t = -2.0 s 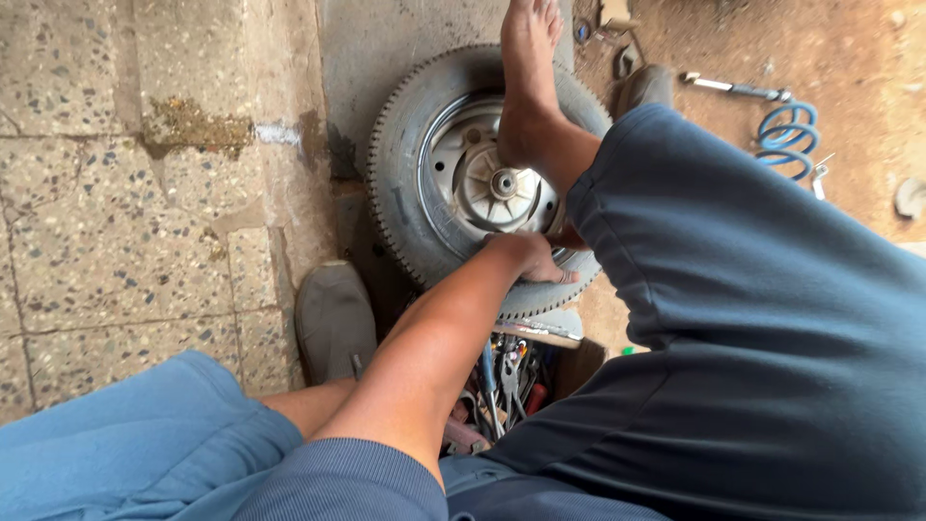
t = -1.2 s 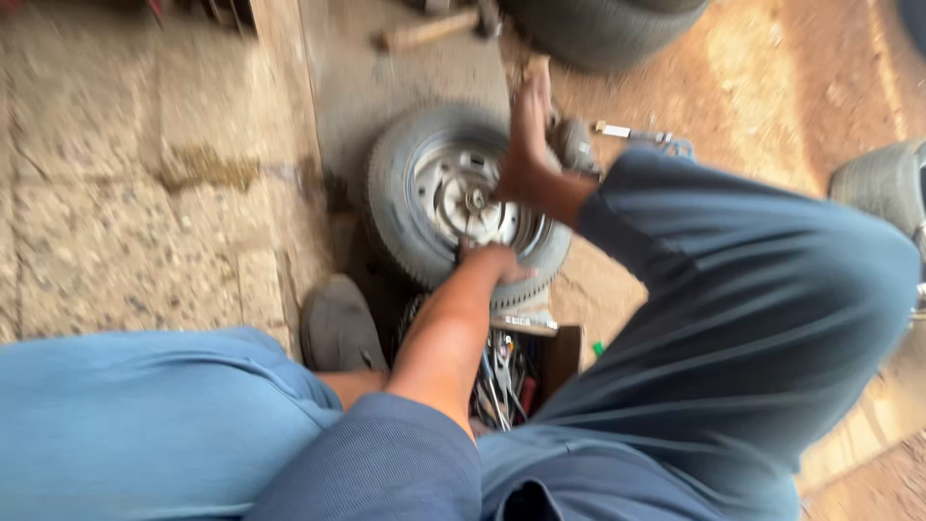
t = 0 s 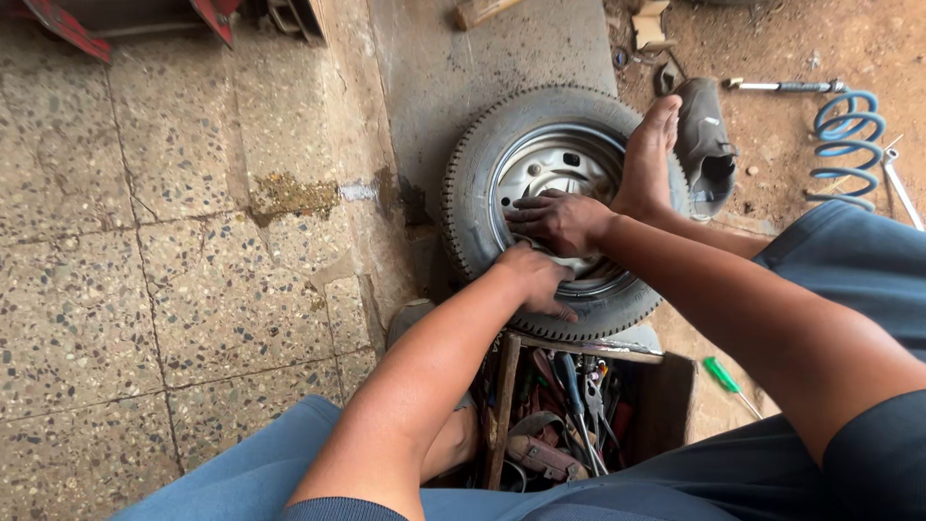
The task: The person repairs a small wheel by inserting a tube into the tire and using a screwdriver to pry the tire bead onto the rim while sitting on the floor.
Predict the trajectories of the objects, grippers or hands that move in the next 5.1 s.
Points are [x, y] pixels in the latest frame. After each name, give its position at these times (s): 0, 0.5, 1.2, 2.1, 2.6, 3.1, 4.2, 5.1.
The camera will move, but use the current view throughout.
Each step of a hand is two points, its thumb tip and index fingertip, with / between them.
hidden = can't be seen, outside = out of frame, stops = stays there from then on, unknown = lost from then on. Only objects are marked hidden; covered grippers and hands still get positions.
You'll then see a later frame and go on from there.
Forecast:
small wheel with black tire and silver rim: [561, 207] [562, 203] [556, 201] [568, 206] [576, 219] [592, 229] [531, 181] [540, 189]
left hand: [572, 327]/[569, 277] [573, 320]/[568, 277] [575, 315]/[562, 275] [576, 315]/[551, 275] [563, 354]/[558, 306] [551, 340]/[556, 292] [627, 259]/[588, 229] [608, 313]/[593, 252]
right hand: [535, 245]/[510, 232] [541, 248]/[505, 210] [526, 243]/[493, 221] [531, 250]/[500, 231] [759, 140]/[748, 87] unknown

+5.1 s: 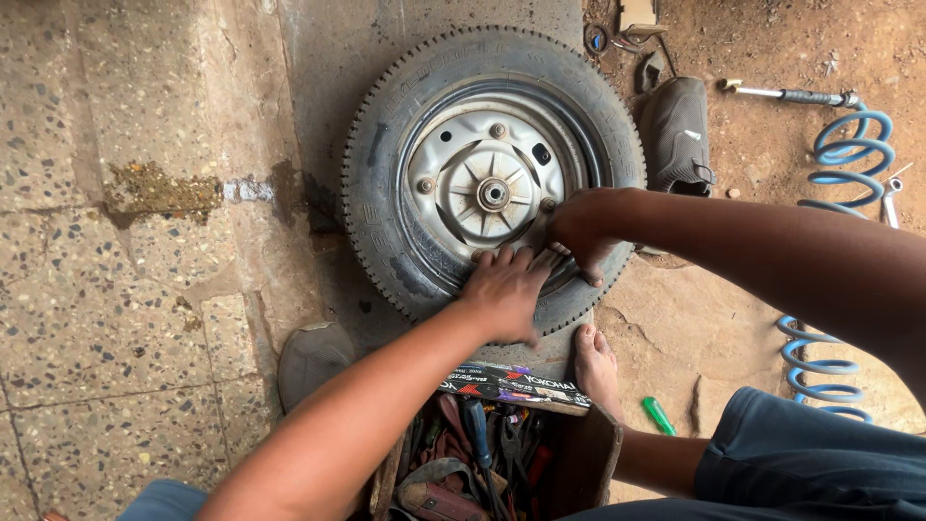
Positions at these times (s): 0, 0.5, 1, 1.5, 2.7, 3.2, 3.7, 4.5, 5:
small wheel with black tire and silver rim: [492, 185] [507, 184] [505, 182] [501, 186] [500, 167] [501, 175] [497, 177] [487, 161] [487, 164]
left hand: [534, 348]/[540, 270] [518, 344]/[526, 285] [514, 341]/[516, 300] [411, 326]/[454, 257] [470, 330]/[471, 289] [473, 337]/[476, 296] [465, 335]/[472, 293] [371, 264]/[418, 217] [361, 274]/[386, 243]
right hand: [603, 287]/[560, 259] [575, 294]/[553, 256] [577, 311]/[550, 274] [573, 311]/[542, 273] [570, 311]/[535, 261] [581, 303]/[528, 271] [548, 304]/[524, 269] [433, 313]/[449, 230] [438, 319]/[452, 268]

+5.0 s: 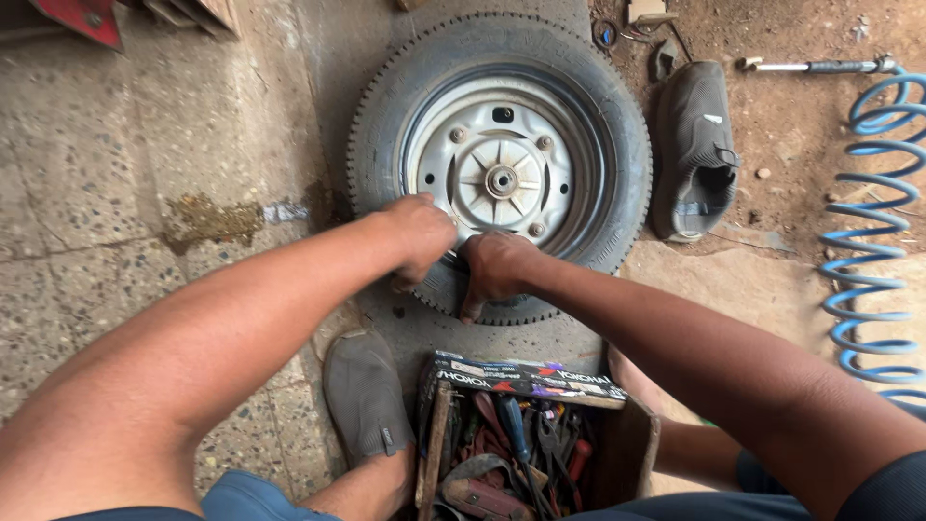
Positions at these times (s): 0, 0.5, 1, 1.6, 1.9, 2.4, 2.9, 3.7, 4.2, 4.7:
small wheel with black tire and silver rim: [501, 172] [500, 195] [504, 205] [499, 204] [496, 196] [504, 193] [488, 190] [489, 205] [484, 179] [477, 102]
left hand: [392, 289]/[413, 258] [414, 320]/[435, 287] [411, 338]/[436, 303] [419, 328]/[434, 305] [424, 318]/[437, 296] [464, 258]/[458, 221] [528, 233]/[500, 149] [457, 132]/[423, 60] [433, 83]/[429, 27] [388, 38]/outside
right hand: [469, 326]/[478, 276] [487, 336]/[453, 306] [488, 343]/[472, 315] [484, 335]/[477, 327] [474, 336]/[463, 321] [487, 215]/[491, 205] [520, 121]/[534, 23] [513, 128]/[546, 41] [507, 110]/[542, 23] [586, 67]/[605, 21]

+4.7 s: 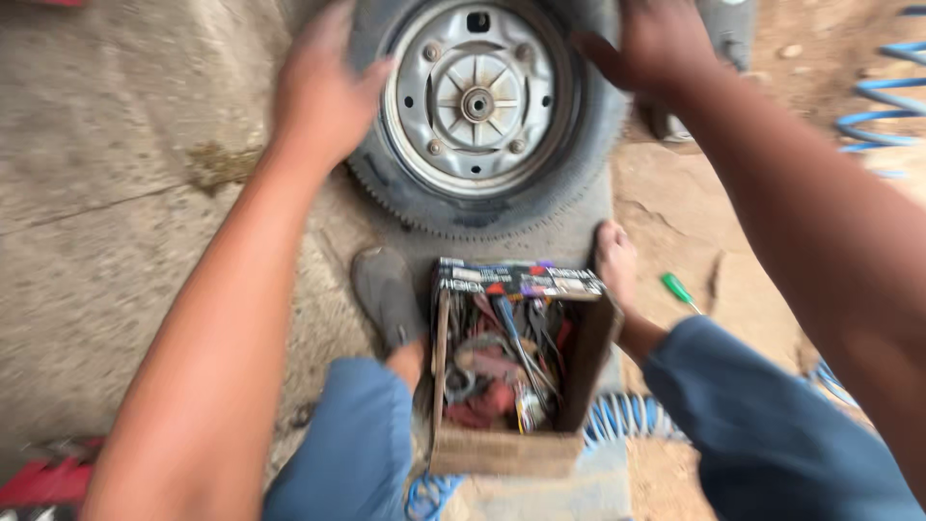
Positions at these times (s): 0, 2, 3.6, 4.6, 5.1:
small wheel with black tire and silver rim: [479, 95] [520, 372] stops
right hand: [587, 52]/outside outside outside outside outside

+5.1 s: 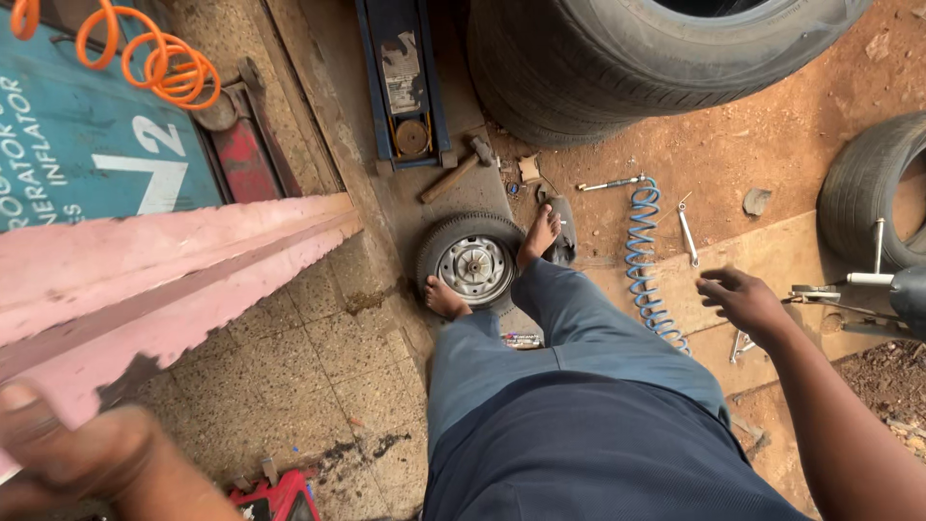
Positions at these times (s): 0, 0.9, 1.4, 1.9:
left hand: [64, 391]/[18, 400] [83, 350]/[33, 357] unknown
right hand: [702, 283]/[703, 278] [665, 231]/[665, 230] [688, 255]/[685, 256] [639, 195]/[636, 196]

